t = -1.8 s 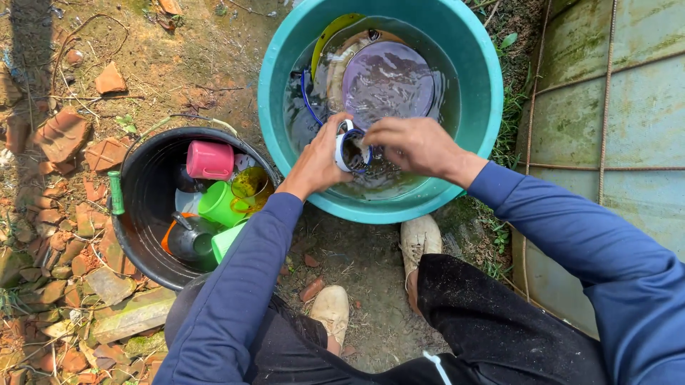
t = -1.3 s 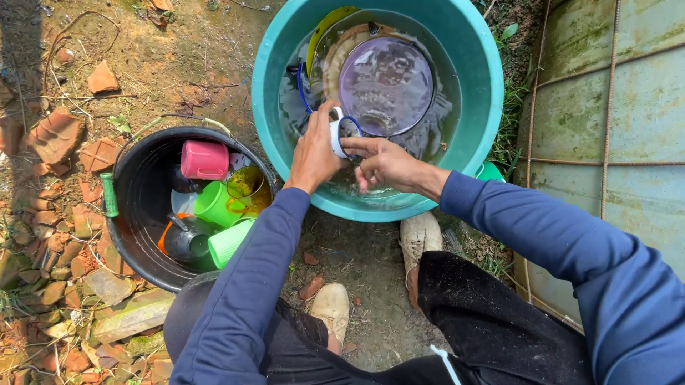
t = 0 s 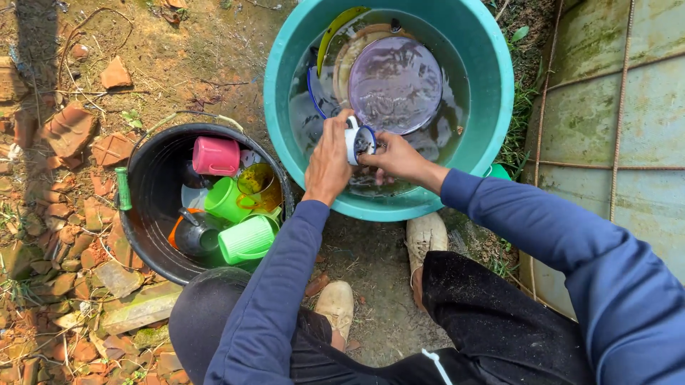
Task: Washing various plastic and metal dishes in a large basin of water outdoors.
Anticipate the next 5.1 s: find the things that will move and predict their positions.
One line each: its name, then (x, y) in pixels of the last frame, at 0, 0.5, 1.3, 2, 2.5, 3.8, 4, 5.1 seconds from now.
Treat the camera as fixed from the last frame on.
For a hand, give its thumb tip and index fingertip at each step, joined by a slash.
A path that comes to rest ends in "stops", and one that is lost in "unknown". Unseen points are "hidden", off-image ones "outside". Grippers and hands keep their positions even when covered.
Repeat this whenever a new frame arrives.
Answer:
white enamel mug with blue rim: (360, 142) (363, 149) (356, 172) (366, 135) (365, 132) (365, 144) (370, 149) (379, 177)
left hand: (348, 162)/(350, 113) (365, 177)/(356, 120) (354, 198)/(350, 155) (355, 162)/(348, 116) (356, 154)/(344, 113) (372, 169)/(363, 130) (370, 174)/(368, 138) (355, 198)/(369, 180)
right hand: (363, 155)/(369, 139) (362, 149)/(360, 130) (417, 157)/(424, 159) (364, 175)/(353, 153) (363, 160)/(359, 153) (401, 134)/(404, 140) (410, 145)/(422, 151) (380, 164)/(385, 155)

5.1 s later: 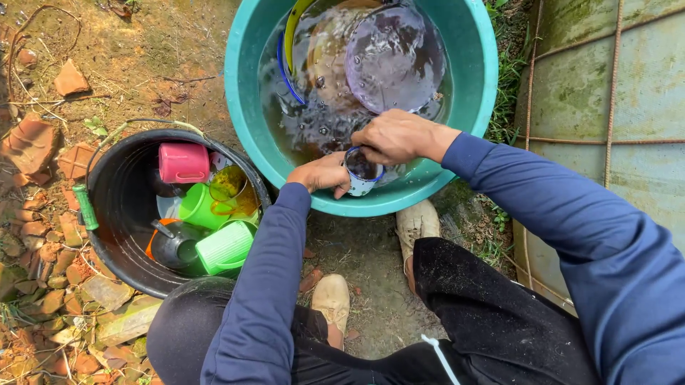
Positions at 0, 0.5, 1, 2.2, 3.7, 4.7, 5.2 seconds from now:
white enamel mug with blue rim: (363, 170) (365, 175) (364, 172) (368, 147) (347, 138) (357, 141) (355, 144)
left hand: (341, 194)/(355, 173) (339, 196)/(360, 169) (346, 191)/(351, 180) (343, 126)/(344, 117) (337, 119)/(335, 122) (350, 121)/(351, 123) (346, 122)/(350, 123)
right hand: (362, 157)/(367, 147) (366, 158)/(366, 153) (365, 147)/(353, 144) (385, 167)/(354, 129) (372, 163)/(353, 147) (381, 159)/(351, 141) (375, 151)/(361, 148)

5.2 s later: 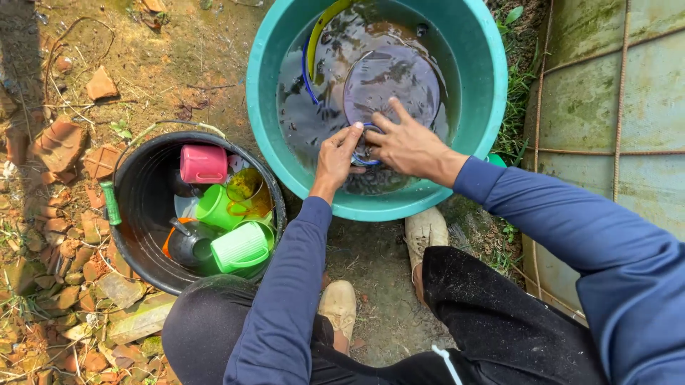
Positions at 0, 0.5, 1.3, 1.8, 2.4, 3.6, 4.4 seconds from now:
white enamel mug with blue rim: (366, 147) (362, 133) (362, 138) (362, 135) (365, 141) (361, 131) (334, 117)
left hand: (358, 125)/(361, 127) (349, 119)/(353, 115) (350, 121)/(358, 117) (350, 119)/(354, 110) (351, 118)/(359, 118) (346, 117)/(357, 113) (345, 140)/(337, 97)
right hand: (385, 155)/(371, 151) (362, 172)/(339, 145) (385, 151)/(372, 144) (367, 130)/(376, 116) (369, 122)/(372, 117) (379, 145)/(358, 134) (393, 130)/(381, 121)

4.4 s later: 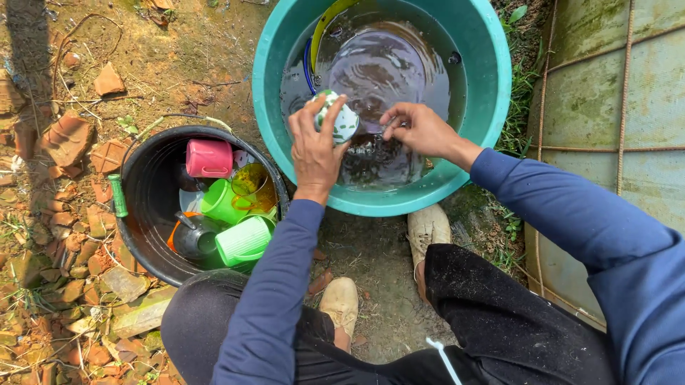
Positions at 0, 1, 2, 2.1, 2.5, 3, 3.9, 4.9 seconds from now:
white enamel mug with blue rim: (336, 118) (339, 134) (350, 142) (355, 143) (358, 147) (356, 143) (360, 140) (360, 135)
left hand: (347, 140)/(339, 98) (321, 120)/(330, 104) (343, 148)/(334, 112) (343, 149)/(330, 111) (349, 150)/(327, 110) (349, 147)/(325, 105) (353, 145)/(335, 106) (360, 139)/(333, 106)
right hand: (395, 130)/(383, 122) (369, 153)/(351, 129) (365, 149)/(363, 133) (369, 143)/(362, 118) (360, 144)/(357, 121) (362, 135)/(355, 116) (369, 126)/(361, 116) (365, 128)/(362, 111)

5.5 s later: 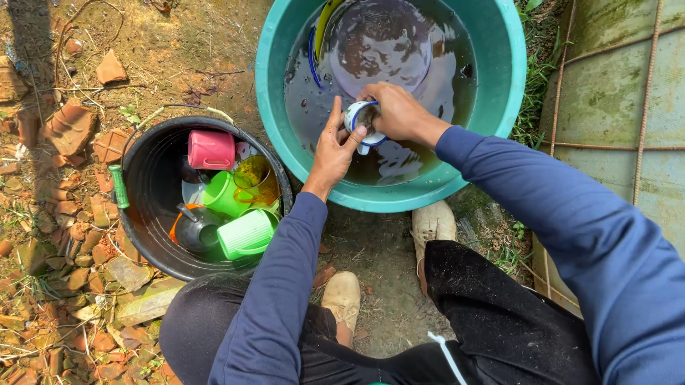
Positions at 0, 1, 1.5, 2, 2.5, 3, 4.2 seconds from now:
white enamel mug with blue rim: (365, 123) (318, 122) (326, 119) (150, 180) (176, 207) stops
translucent blue plastic plate: (381, 48) (381, 48) (381, 48) (381, 60) (398, 57) (401, 117) (364, 121)
pink plastic plate: hidden hidden hidden (374, 68) (383, 70) (360, 121) (402, 77)
left hand: (366, 130)/(339, 96) (311, 134)/(293, 95) (319, 155)/(326, 95) (185, 209)/(116, 176) (173, 209)/(141, 190) (339, 123)/(314, 80) (330, 126)/(309, 113)
right hand: (379, 116)/(367, 97) (366, 132)/(359, 151) (421, 126)/(417, 117) (422, 76)/(444, 62) (437, 63)/(450, 44) (447, 84)/(438, 65) (392, 106)/(392, 102)

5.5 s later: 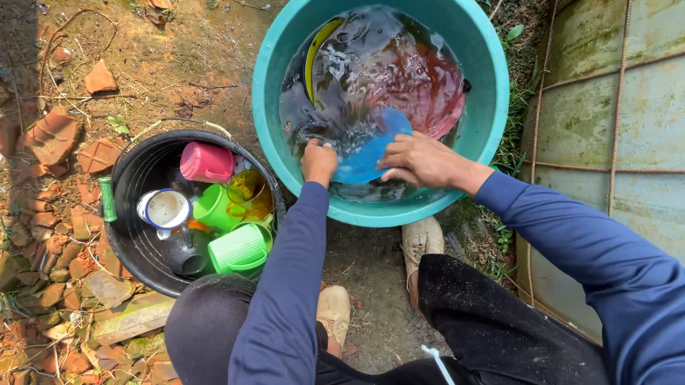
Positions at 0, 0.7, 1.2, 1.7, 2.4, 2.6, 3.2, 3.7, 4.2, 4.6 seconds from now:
translucent blue plastic plate: (366, 145) (382, 133) (379, 132) (360, 116) (357, 119) (362, 117) (366, 111) (358, 117) (377, 136) (382, 99)
left hand: (325, 145)/(317, 139) (339, 129)/(337, 132) (339, 121)/(338, 135) (334, 125)/(324, 111) (320, 116)/(325, 115) (315, 115)/(322, 116) (328, 124)/(331, 122) (316, 120)/(321, 130) (336, 131)/(325, 125) (317, 116)/(315, 105)
right hand: (385, 182)/(379, 167) (409, 132)/(412, 112) (402, 112)/(416, 105) (423, 93)/(418, 112) (359, 176)/(368, 148) (359, 178)/(346, 147) (344, 150)/(326, 111) (390, 119)/(384, 108) (391, 119)/(397, 99) (402, 77)/(394, 59)

